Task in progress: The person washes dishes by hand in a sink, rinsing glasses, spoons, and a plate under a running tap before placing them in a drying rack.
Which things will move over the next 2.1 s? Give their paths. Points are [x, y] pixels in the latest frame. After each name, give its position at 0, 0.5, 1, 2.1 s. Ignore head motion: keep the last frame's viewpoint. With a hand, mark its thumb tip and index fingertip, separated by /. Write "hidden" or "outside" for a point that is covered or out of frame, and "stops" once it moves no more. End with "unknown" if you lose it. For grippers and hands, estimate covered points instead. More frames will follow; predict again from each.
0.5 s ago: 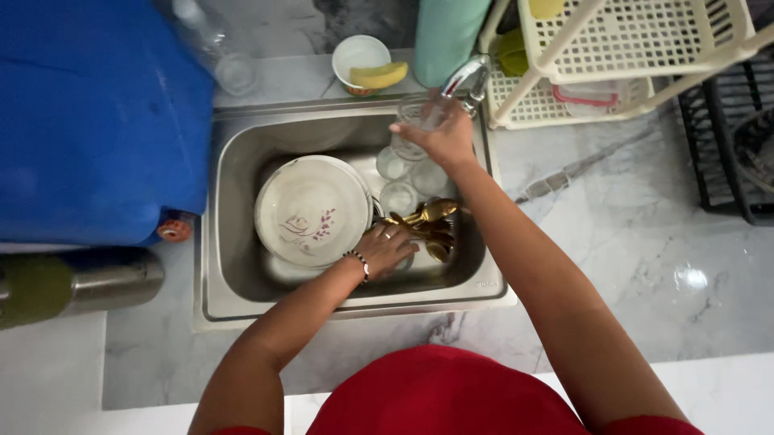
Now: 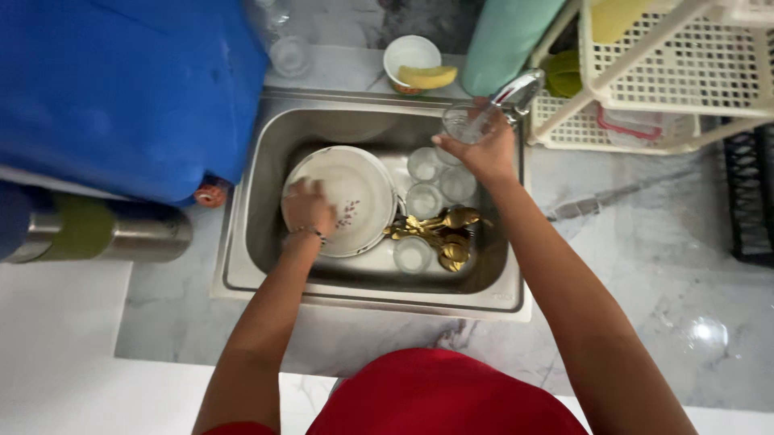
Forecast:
clear drinking glass: [467, 127] [467, 130] [466, 129] [459, 259]
bunch of gold spoons: [444, 236] [444, 236] [451, 234] [453, 222]
left hand: [336, 210]/[318, 182] [309, 214]/[278, 201] [440, 261]/[442, 263] [449, 246]/[461, 223]
right hand: [433, 141]/[477, 102] [437, 136]/[479, 103] [437, 141]/[478, 110] [450, 290]/[459, 237]

